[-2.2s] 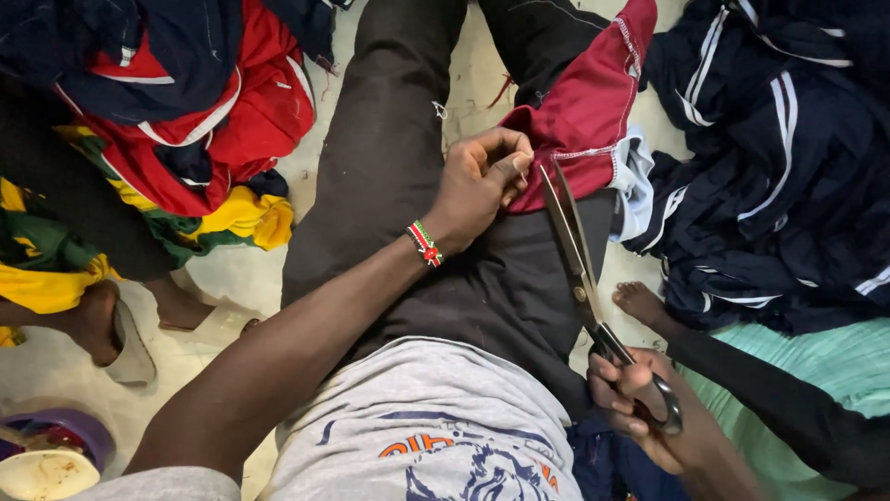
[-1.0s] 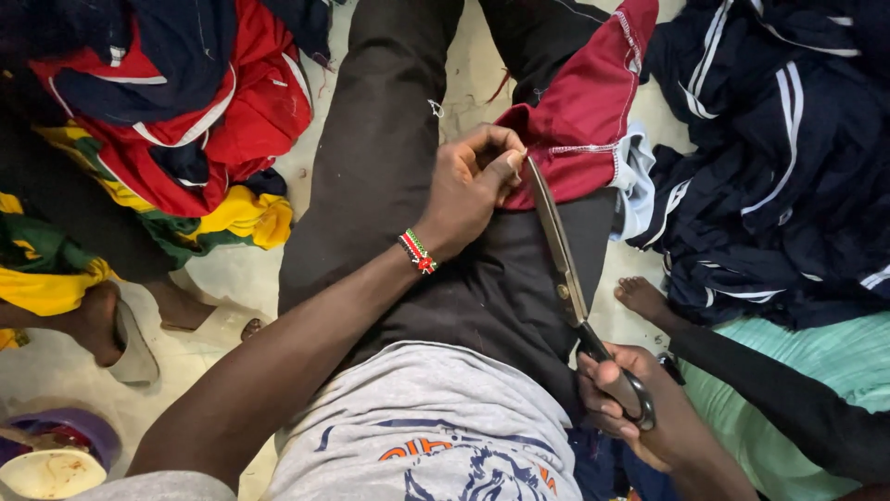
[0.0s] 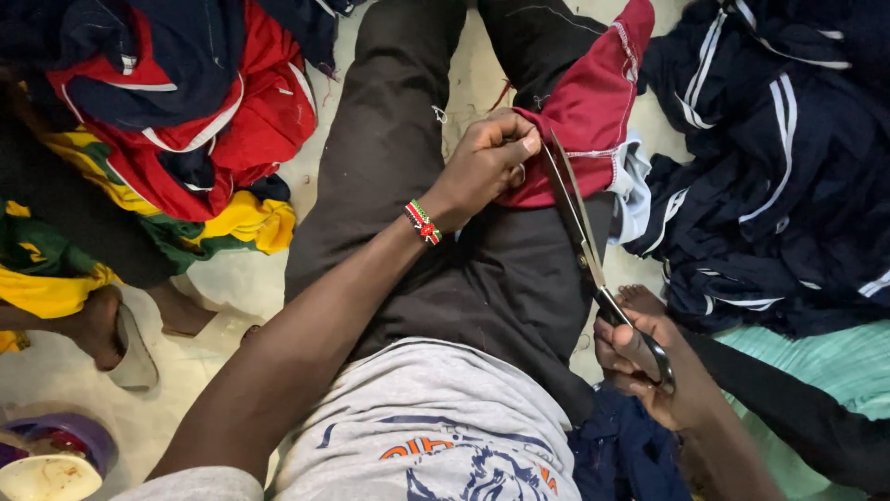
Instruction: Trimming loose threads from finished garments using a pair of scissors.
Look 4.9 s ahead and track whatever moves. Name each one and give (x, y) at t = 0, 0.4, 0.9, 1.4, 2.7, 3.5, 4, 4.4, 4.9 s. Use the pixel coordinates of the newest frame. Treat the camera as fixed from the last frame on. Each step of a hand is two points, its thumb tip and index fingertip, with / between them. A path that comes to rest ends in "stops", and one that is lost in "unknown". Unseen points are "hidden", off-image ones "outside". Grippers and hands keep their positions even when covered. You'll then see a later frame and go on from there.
large black-handled scissors: (591, 260) (589, 246) (604, 201) (593, 80) (723, 75) (674, 122) (624, 220) (611, 219) (616, 223)
maroon garment with white trim: (590, 118) (589, 120) (583, 127) (568, 120) (600, 121) (593, 128) (587, 129) stops
left hand: (533, 143)/(530, 152) (536, 134)/(538, 143) (527, 129)/(531, 134) (460, 117)/(467, 103) (546, 147)/(574, 114) (567, 156)/(577, 161) (534, 117)/(546, 124) (467, 88)/(488, 65) (528, 150)/(534, 147)
right hand: (624, 329)/(606, 339) (627, 308)/(616, 326) (586, 273)/(613, 293) (552, 154)/(591, 180) (629, 157)/(648, 170) (614, 196)/(648, 211) (594, 285)/(639, 298) (582, 286)/(624, 298) (588, 292)/(632, 302)

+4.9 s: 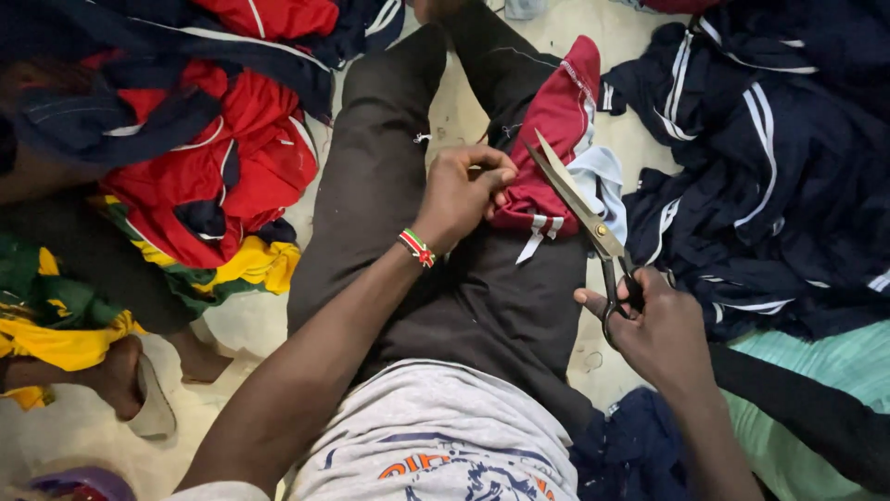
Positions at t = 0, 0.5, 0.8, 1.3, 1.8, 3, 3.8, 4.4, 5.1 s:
large black-handled scissors: (601, 232) (582, 266) (558, 284) (551, 282) (576, 265) (633, 111) (552, 126) (583, 216) (561, 235)
maroon garment with white trim: (559, 150) (556, 151) (557, 148) (560, 147) (563, 145) (563, 139) (546, 130) (520, 106) (527, 108)
left hand: (510, 172)/(516, 169) (498, 165)/(501, 171) (498, 163)/(501, 166) (501, 163)/(505, 168) (496, 154)/(502, 161) (508, 169)/(522, 183) (515, 163)/(506, 135) (511, 182)/(477, 78) (504, 211)/(486, 87)
right hand: (581, 301)/(625, 307) (620, 339)/(603, 349) (612, 340)/(592, 368) (596, 348)/(576, 362) (575, 341)/(601, 345) (535, 191)/(584, 189) (485, 211)/(523, 207) (556, 290)/(596, 290) (532, 322)/(586, 308)

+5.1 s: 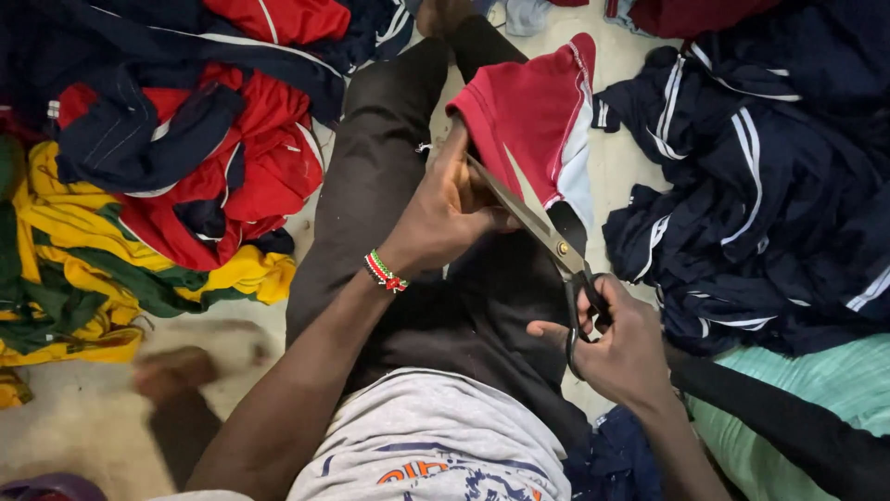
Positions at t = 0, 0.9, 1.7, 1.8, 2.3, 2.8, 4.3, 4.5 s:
maroon garment with white trim: (533, 125) (534, 132) (534, 140) (536, 138) (542, 141) (544, 142) (553, 152) (553, 153)
left hand: (507, 224)/(492, 104) (518, 233)/(503, 127) (502, 223)/(503, 147) (504, 225)/(504, 155) (512, 234)/(506, 173) (522, 229)/(516, 186) (524, 235)/(516, 179) (520, 225)/(513, 181)
right hand: (531, 335)/(585, 322) (533, 324)/(581, 327) (527, 348)/(590, 320) (528, 348)/(590, 325) (541, 338)/(592, 337) (547, 322)/(591, 331) stops

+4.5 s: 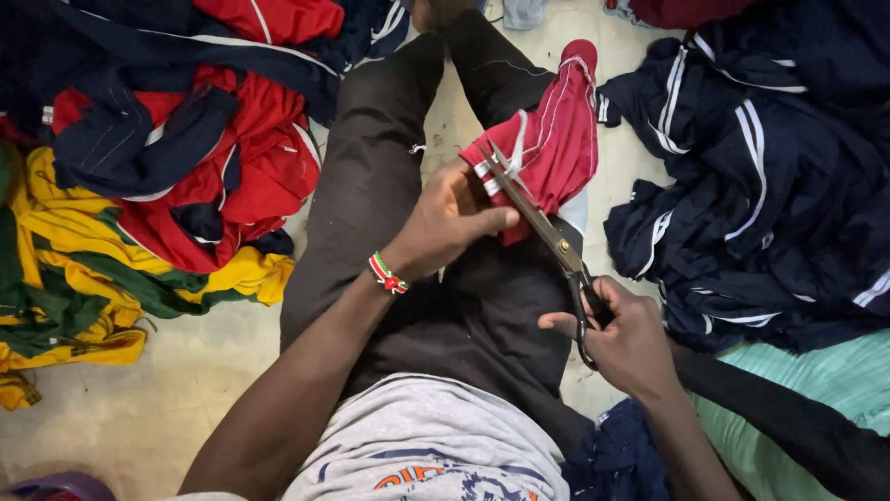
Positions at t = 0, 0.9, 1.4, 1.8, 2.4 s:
large black-handled scissors: (562, 246) (572, 254) (575, 250) (573, 251) (583, 257)
left hand: (518, 221)/(510, 177) (520, 217)/(523, 167) (523, 221)/(527, 174) (523, 229)/(517, 181) (522, 223)/(530, 179)
right hand: (546, 318)/(588, 325) (547, 338)/(599, 317) (550, 334)/(602, 313) (548, 330)/(600, 315) (555, 336)/(610, 325)

